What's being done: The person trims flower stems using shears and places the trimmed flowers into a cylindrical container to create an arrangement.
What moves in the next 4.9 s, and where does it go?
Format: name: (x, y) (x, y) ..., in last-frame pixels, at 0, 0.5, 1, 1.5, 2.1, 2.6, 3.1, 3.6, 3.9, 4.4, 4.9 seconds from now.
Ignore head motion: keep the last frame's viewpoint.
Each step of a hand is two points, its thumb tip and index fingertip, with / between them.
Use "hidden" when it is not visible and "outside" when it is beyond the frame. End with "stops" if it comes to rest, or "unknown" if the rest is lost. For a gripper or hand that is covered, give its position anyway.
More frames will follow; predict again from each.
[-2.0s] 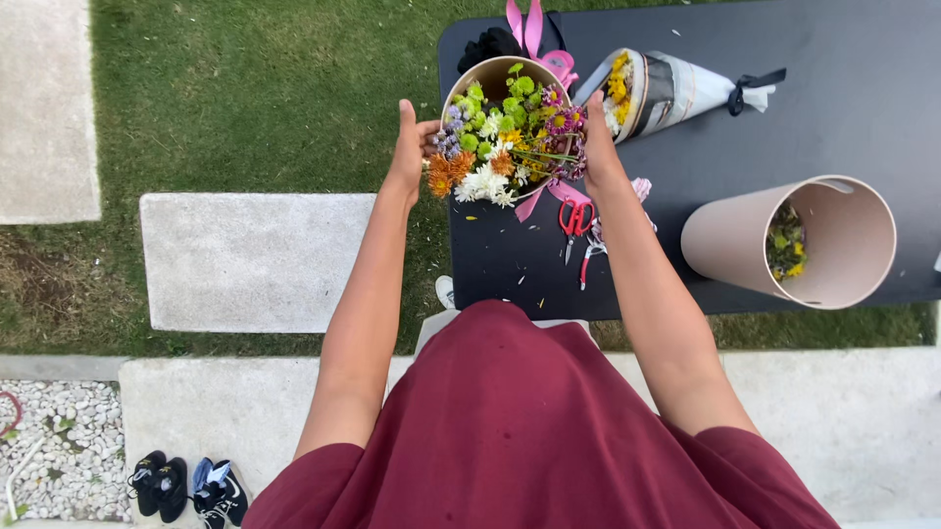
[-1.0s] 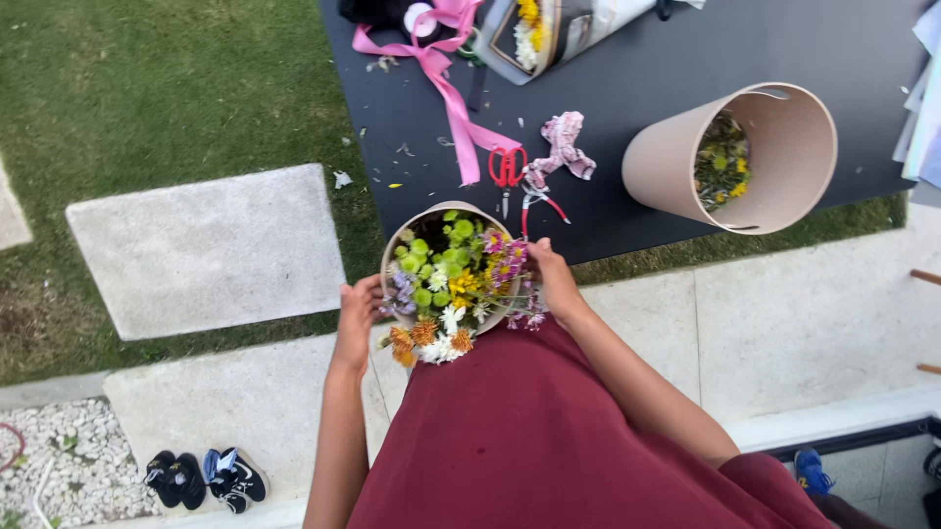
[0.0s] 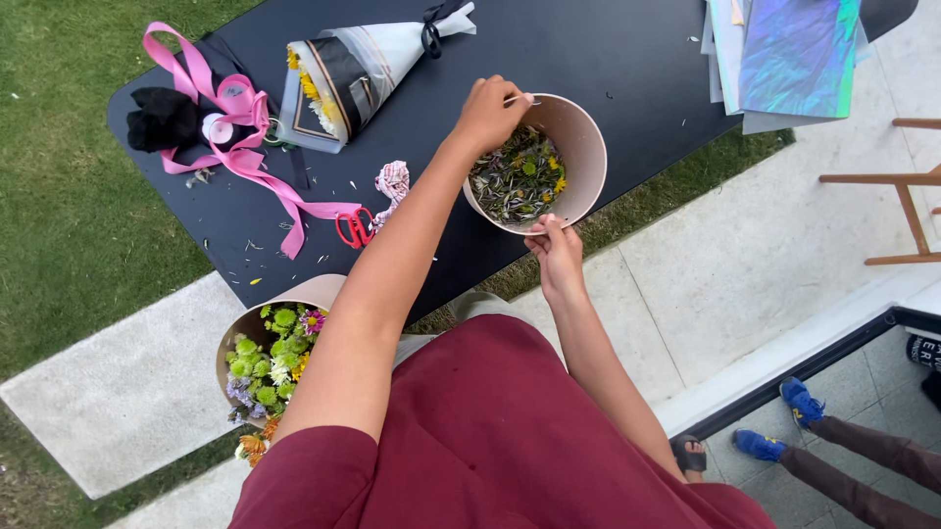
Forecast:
beige bucket of trimmings: (535, 163) (481, 171) (248, 200) (164, 232) (187, 226) (200, 242) stops
sprig of small purple flowers: hidden hidden hidden hidden hidden hidden hidden hidden hidden (284, 383) (310, 364)
left hand: (532, 96)/(529, 110) (423, 127)/(428, 138) (148, 232)/(162, 250) (88, 277)/(99, 289) (110, 278)/(107, 270) (256, 455)/(235, 413) (290, 423)/(269, 403) (300, 429)/(290, 409) (282, 455)/(267, 420) (269, 412)/(268, 391) (297, 383)/(288, 371)
right hand: (552, 216)/(542, 218) (540, 197)/(529, 211) (303, 175)/(306, 205) (190, 200)/(199, 222) (223, 207)/(233, 187) (299, 414)/(275, 376) (303, 391)/(288, 374) (278, 403)/(250, 375) (300, 413)/(276, 391) (305, 387)/(278, 369) (333, 354)/(315, 346)

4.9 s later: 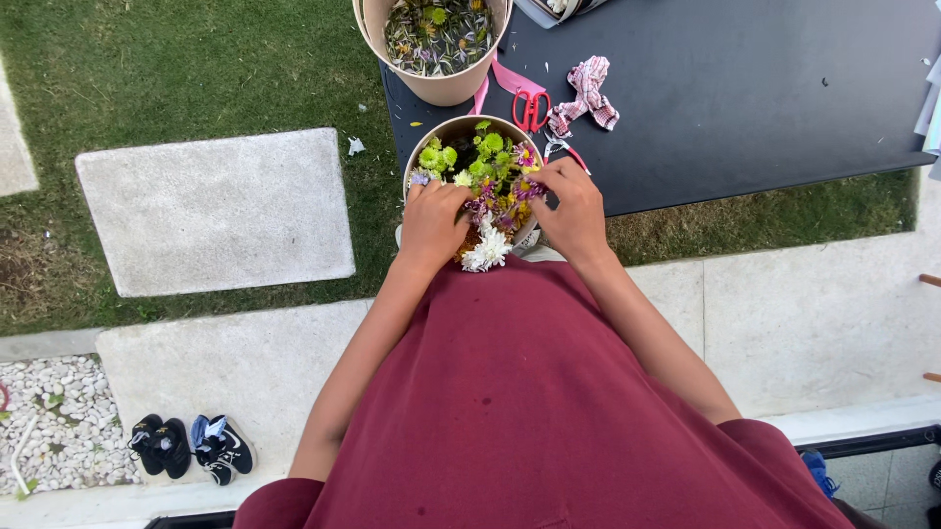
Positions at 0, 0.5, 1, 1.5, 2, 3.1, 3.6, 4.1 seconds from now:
red-handled pruning shears: (563, 150) (563, 150) (563, 150) (561, 150) (559, 150) (593, 156) (528, 158) (518, 142)
sprig of small purple flowers: (491, 203) (446, 197) (424, 174) (397, 179) (388, 218) (343, 211) stops
left hand: (469, 217)/(470, 201) (427, 207)/(438, 197) (440, 207)/(421, 189) (443, 183)/(428, 174) (434, 198)/(430, 195) (396, 185)/(400, 182) stops
right hand: (536, 194)/(528, 177) (491, 204)/(480, 173) (444, 200)/(447, 194) (499, 171)/(489, 151) (556, 186)/(580, 154) (567, 209)/(566, 170) (552, 227)/(497, 159) (571, 170)/(489, 159)

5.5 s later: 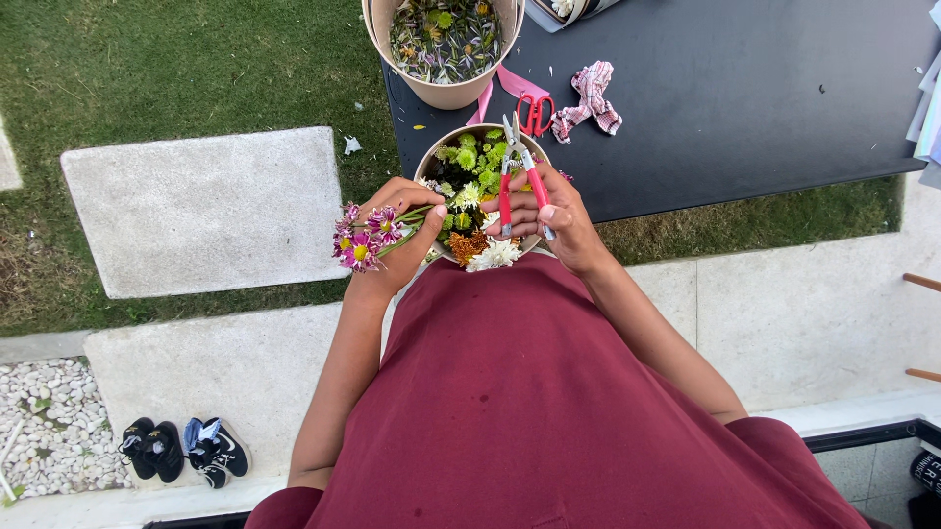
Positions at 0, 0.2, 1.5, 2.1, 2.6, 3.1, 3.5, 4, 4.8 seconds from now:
red-handled pruning shears: (519, 169) (516, 166) (498, 214) (496, 216) (501, 228) (601, 151) (566, 160) (557, 161) (565, 161)
sprig of small purple flowers: (385, 229) (383, 229) (297, 223) (305, 221) (321, 214) (319, 214) (341, 219) (340, 250) (339, 248)
left hand: (441, 200)/(444, 198) (438, 200)/(440, 201) (343, 196)/(342, 195) (356, 198)/(356, 198) (372, 194)/(373, 194) (370, 190)/(371, 192) (394, 202)/(393, 201) (386, 224)/(387, 225) (394, 224)/(393, 224)
right hand: (544, 210)/(515, 189) (541, 208)/(508, 200) (525, 231)/(490, 218) (521, 229)/(485, 221) (514, 234)/(495, 236) (611, 181)/(581, 174) (561, 194)/(579, 168) (565, 177)/(576, 153) (583, 178)/(600, 166)

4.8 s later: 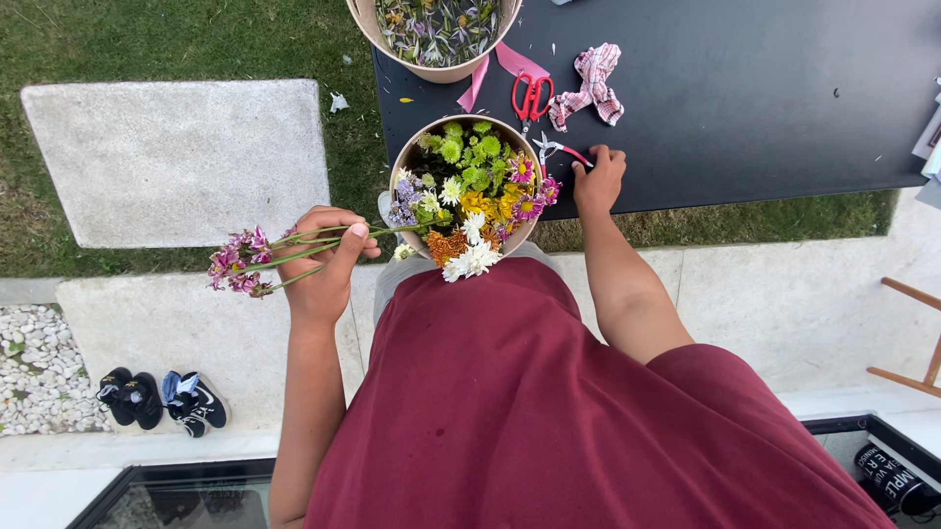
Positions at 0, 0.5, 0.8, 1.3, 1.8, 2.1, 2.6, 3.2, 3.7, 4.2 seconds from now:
pink and white striped cloth: (591, 84) (591, 84) (591, 84) (587, 76) (575, 93) (474, 233) (541, 251) (569, 201) (558, 77) (557, 81)
sprig of small purple flowers: (298, 248) (290, 255) (294, 251) (283, 256) (261, 248) (305, 239) (456, 278) (274, 197) (325, 147) (645, 121)
left hand: (361, 224)/(360, 224) (354, 228)/(354, 227) (361, 225)/(360, 226) (354, 232)/(354, 231) (351, 207)/(351, 205) (405, 199)/(407, 193) (545, 265)/(529, 217) (419, 184)/(428, 174) (435, 201)/(448, 198) (608, 189)/(597, 185)
right hand: (576, 166)/(595, 155) (545, 184)/(551, 180) (546, 189)/(546, 186) (556, 113)/(586, 62) (580, 123)/(612, 62) (476, 253)/(447, 204) (541, 254)/(535, 252) (566, 211)/(567, 192) (552, 114)/(599, 66) (597, 200)/(586, 198)

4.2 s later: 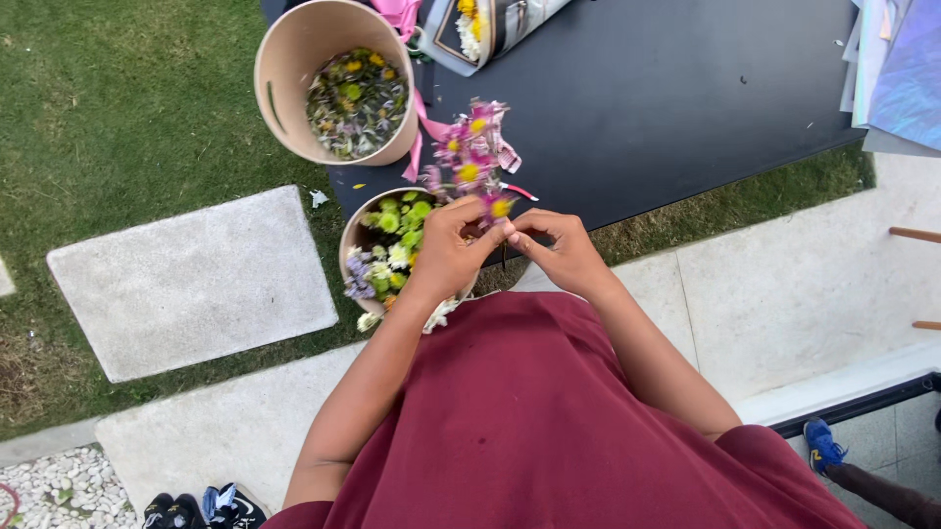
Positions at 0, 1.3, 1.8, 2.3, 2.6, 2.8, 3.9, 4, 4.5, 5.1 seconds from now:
red-handled pruning shears: (512, 188) (512, 188) (485, 199) (495, 202) (507, 216) (523, 221) (474, 218) (479, 214) (484, 202) (457, 203)
sprig of small purple flowers: (473, 173) (683, 42) (622, 83) stops
sprig of magenta daisies with yellow centers: (456, 236) (456, 236) (456, 236) (456, 236) (438, 242) (393, 264) (441, 248) (441, 248) (441, 248) (418, 253)
left hand: (509, 225)/(501, 224) (617, 193)/(595, 187) (455, 272)/(427, 251) (446, 273)/(441, 215) (424, 247)/(424, 235) (378, 264)/(389, 253) (419, 250)/(399, 204) (416, 240)/(410, 205) (355, 256)/(356, 252) (401, 262)/(388, 232)
right hand: (509, 235)/(500, 236) (646, 119)/(670, 91) (481, 234)/(503, 193) (490, 231)/(515, 209) (490, 235)/(515, 221) (508, 242)/(516, 222) (470, 259)/(452, 214) (476, 258)/(459, 212) (485, 253)/(463, 204) (473, 259)/(417, 218)

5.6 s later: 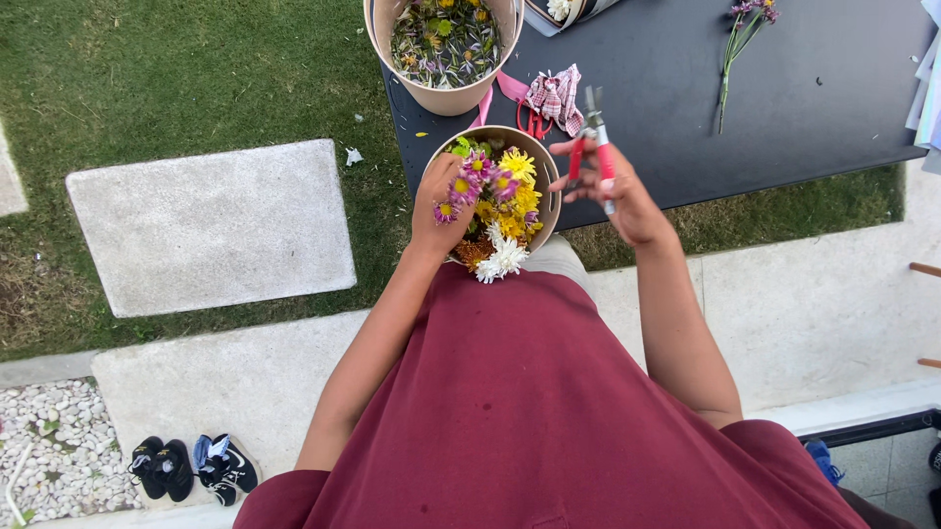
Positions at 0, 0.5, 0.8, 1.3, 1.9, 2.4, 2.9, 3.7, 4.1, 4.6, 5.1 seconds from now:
red-handled pruning shears: (593, 141) (548, 169) (578, 152) (556, 157) (584, 147) (551, 158) (525, 156) (569, 134) (560, 148) (572, 154) (560, 145)
sprig of magenta daisies with yellow centers: (475, 187) (479, 189) (477, 186) (465, 167) (447, 173) (409, 149) (438, 153) (514, 177) (528, 115) (535, 124) (550, 134)
sprig of yellow chrysanthemums: (516, 191) (516, 191) (516, 191) (521, 182) (555, 180) (523, 214) (534, 220) (534, 220) (534, 220) (536, 204) (535, 203)
left hand: (478, 177)/(481, 178) (476, 188)/(468, 158) (473, 196)/(468, 196) (466, 179)/(470, 175) (460, 181)/(453, 200) (439, 164)/(436, 178) (451, 176)/(440, 164) (486, 188)/(486, 188) (494, 177)/(488, 183) (497, 184)/(490, 190) (493, 175)/(494, 184)
right hand: (604, 192)/(568, 145) (563, 215)/(530, 186) (596, 198)/(543, 167) (576, 194)/(534, 167) (599, 183)/(564, 148) (580, 196)/(540, 165) (547, 193)/(512, 167) (596, 166)/(538, 155) (570, 169)/(525, 158) (586, 157)/(519, 145) (582, 145)/(522, 146)

